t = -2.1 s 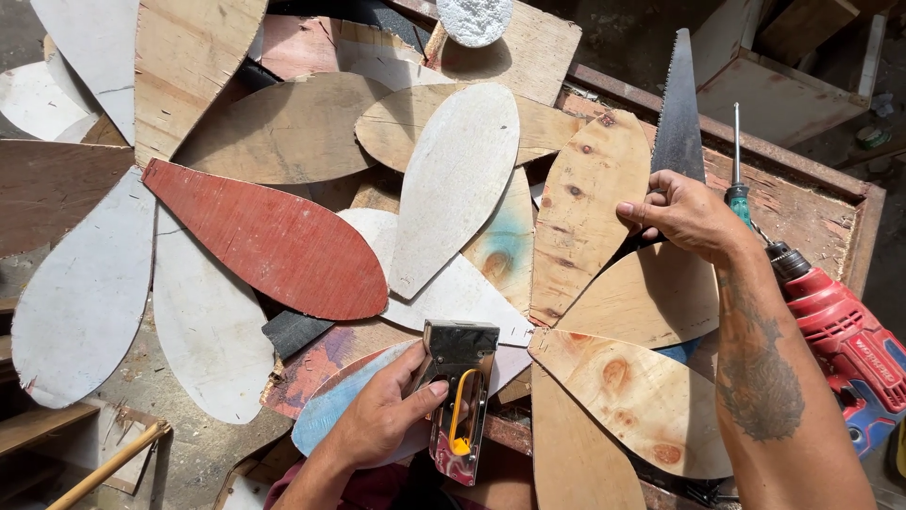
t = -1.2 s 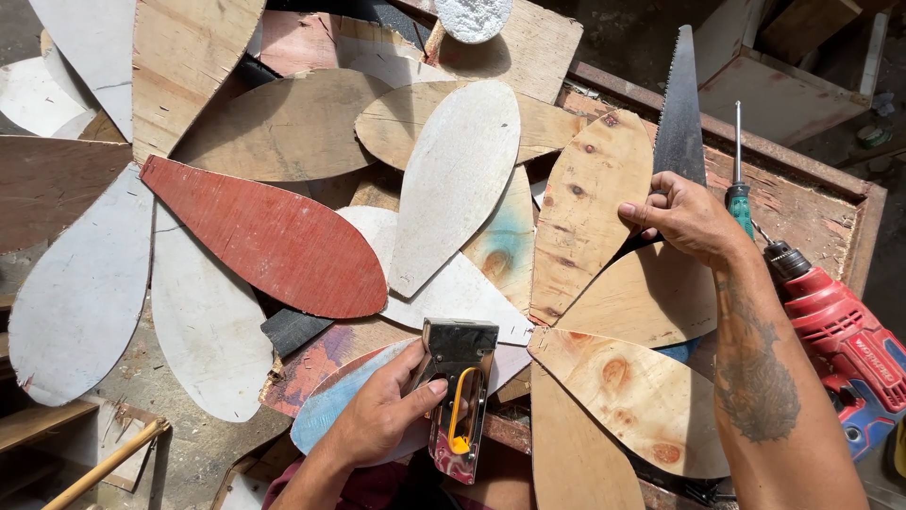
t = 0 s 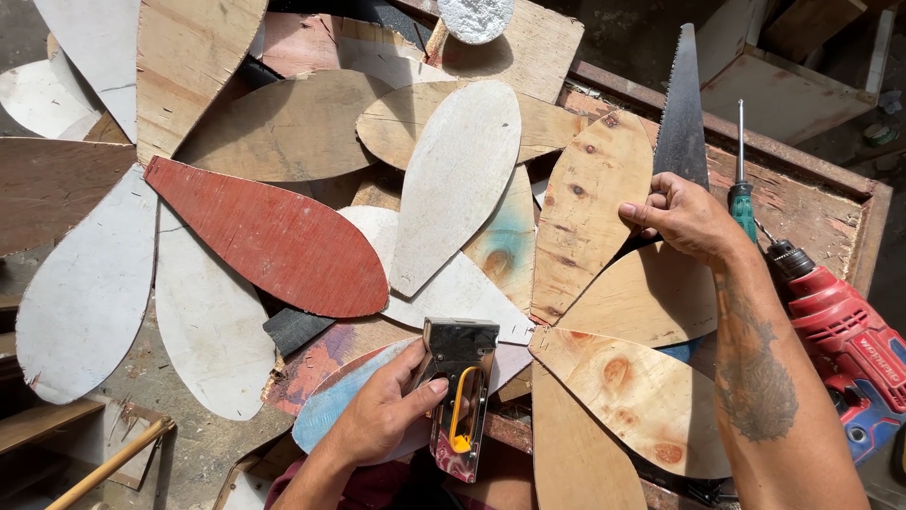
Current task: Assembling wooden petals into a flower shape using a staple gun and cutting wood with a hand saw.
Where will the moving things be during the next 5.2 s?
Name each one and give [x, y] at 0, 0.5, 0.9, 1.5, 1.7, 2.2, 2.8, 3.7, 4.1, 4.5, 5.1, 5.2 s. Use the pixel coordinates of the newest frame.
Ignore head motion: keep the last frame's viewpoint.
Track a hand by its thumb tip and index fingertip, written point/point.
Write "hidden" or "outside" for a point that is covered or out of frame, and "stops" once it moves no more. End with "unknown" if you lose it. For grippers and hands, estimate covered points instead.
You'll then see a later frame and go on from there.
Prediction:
metal staple gun with yellow grip: [460, 395] [460, 395] [459, 395] [466, 397] [466, 394] [439, 369] [430, 364] [420, 364] [413, 362] [410, 359] [521, 348] [534, 340]
left hand: [440, 388]/[457, 343] [441, 388]/[461, 344] [442, 391]/[461, 341] [452, 395]/[469, 356] [457, 411]/[464, 350] [440, 424]/[436, 340] [422, 431]/[427, 339] [417, 428]/[420, 333] [412, 427]/[411, 333] [406, 424]/[406, 332] [518, 396]/[510, 325] [529, 391]/[518, 325]

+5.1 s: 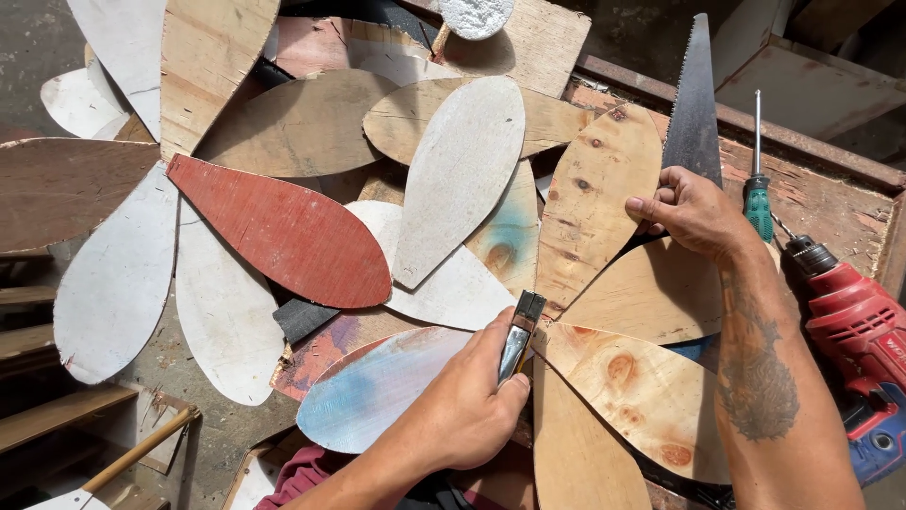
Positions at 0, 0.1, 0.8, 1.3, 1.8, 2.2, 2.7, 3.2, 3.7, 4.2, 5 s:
metal staple gun with yellow grip: [520, 337] [534, 330] [535, 328] [539, 327] [533, 323] [530, 314] [528, 313] [521, 307] [499, 329] [498, 322] [510, 328]
plywood petal with dark knots: [599, 205] [596, 202] [585, 200] [583, 198] [580, 197] [579, 188] [576, 187] [577, 187] [573, 200] stops
left hand: [514, 384]/[511, 316] [527, 379]/[519, 315] [535, 368]/[515, 322] [539, 370]/[514, 330] [533, 363]/[509, 345] [516, 362]/[497, 331] [515, 357]/[498, 328] [517, 354]/[497, 308] [500, 375]/[478, 318] [487, 383]/[472, 304] [492, 381]/[474, 315]
right hand: [628, 204]/[644, 199] [627, 203]/[642, 198] [616, 205]/[634, 201] [614, 206]/[633, 204] [610, 205]/[631, 200] [607, 200]/[630, 192] [603, 198]/[629, 189] [599, 204]/[623, 198] [602, 208]/[624, 203] stops

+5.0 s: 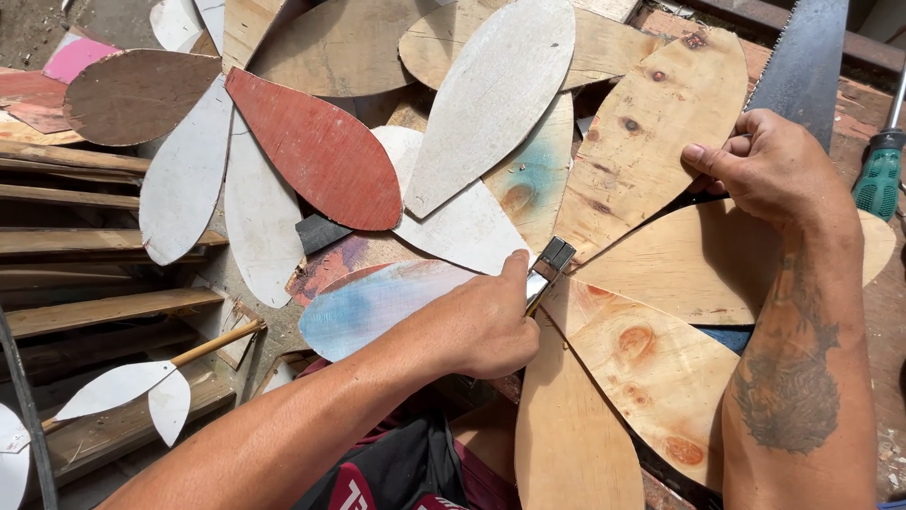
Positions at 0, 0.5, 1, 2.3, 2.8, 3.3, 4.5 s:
metal staple gun with yellow grip: [545, 273] [547, 268] [540, 266] [541, 266] [540, 265] [547, 257] [379, 290]
plywood petal with dark knots: [653, 144] [653, 136] [648, 130] [648, 123] [654, 116] [634, 131] [694, 144]
left hand: [512, 326]/[509, 258] [535, 311]/[512, 298] [525, 312]/[506, 306] [524, 309]/[507, 306] [524, 316]/[509, 289] [524, 305]/[510, 272] [385, 305]/[389, 248]
right hand: [686, 151]/[723, 153] [686, 146]/[723, 145] [684, 140]/[716, 140] [686, 131]/[710, 121] [693, 119]/[711, 110] [689, 128]/[697, 104] [757, 121]/[812, 93]

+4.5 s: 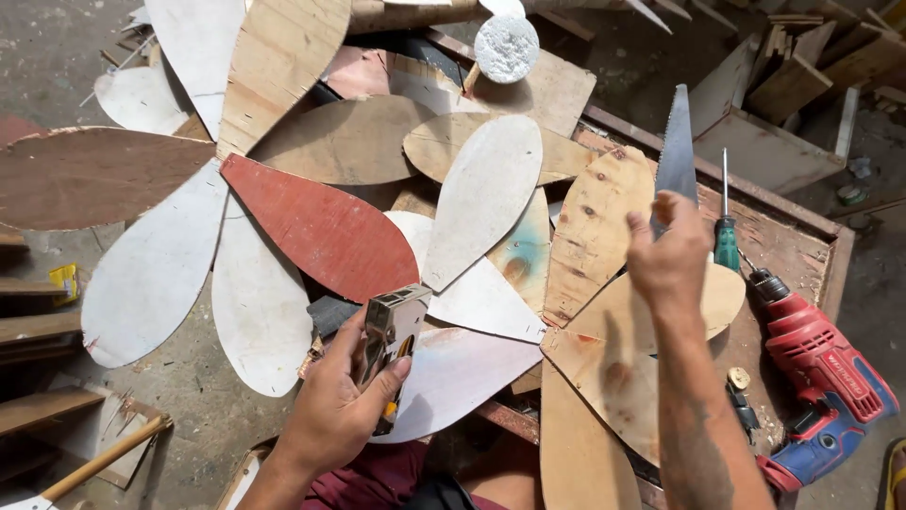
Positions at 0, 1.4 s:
metal staple gun with yellow grip: [388, 354] [337, 460]
white wooden petal: [484, 198] [594, 504]
left hand: [400, 366]/[389, 316] [342, 487]/[354, 435]
right hand: [627, 218]/[652, 203] [555, 483]/[542, 456]

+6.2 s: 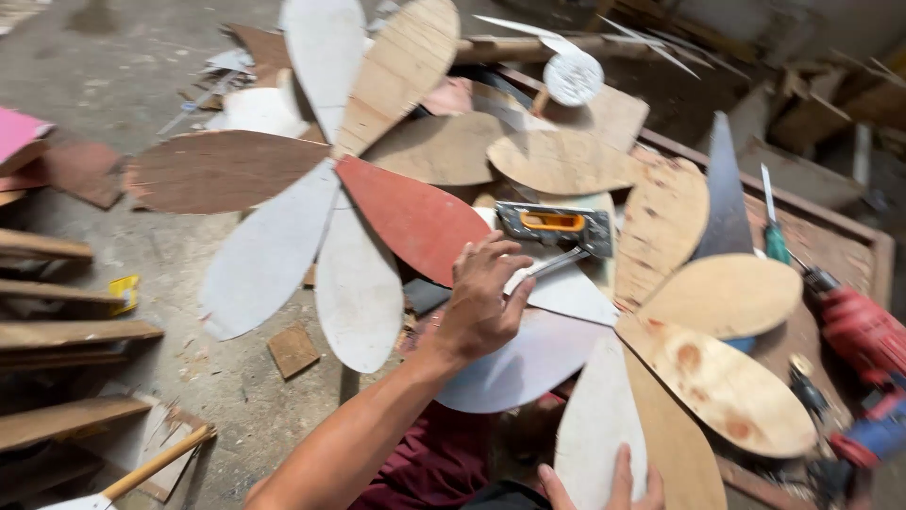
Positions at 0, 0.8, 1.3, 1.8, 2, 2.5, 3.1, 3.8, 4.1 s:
white wooden petal: [600, 432] [584, 438] stops
left hand: [528, 286]/[529, 267] [600, 371]/[611, 336] [597, 369]/[613, 340] [602, 363]/[611, 340] [601, 364]/[611, 341] [604, 367]/[611, 348] [602, 344]/[614, 324] [564, 325]/[572, 314] [562, 318]/[572, 307]
right hand: [542, 478]/[619, 452] [569, 462]/[636, 457] [591, 496]/[591, 481] [584, 492]/[582, 476] [592, 489]/[584, 473] [606, 482]/[594, 459] [601, 469]/[594, 446] [605, 469]/[598, 444] [605, 467]/[600, 441]

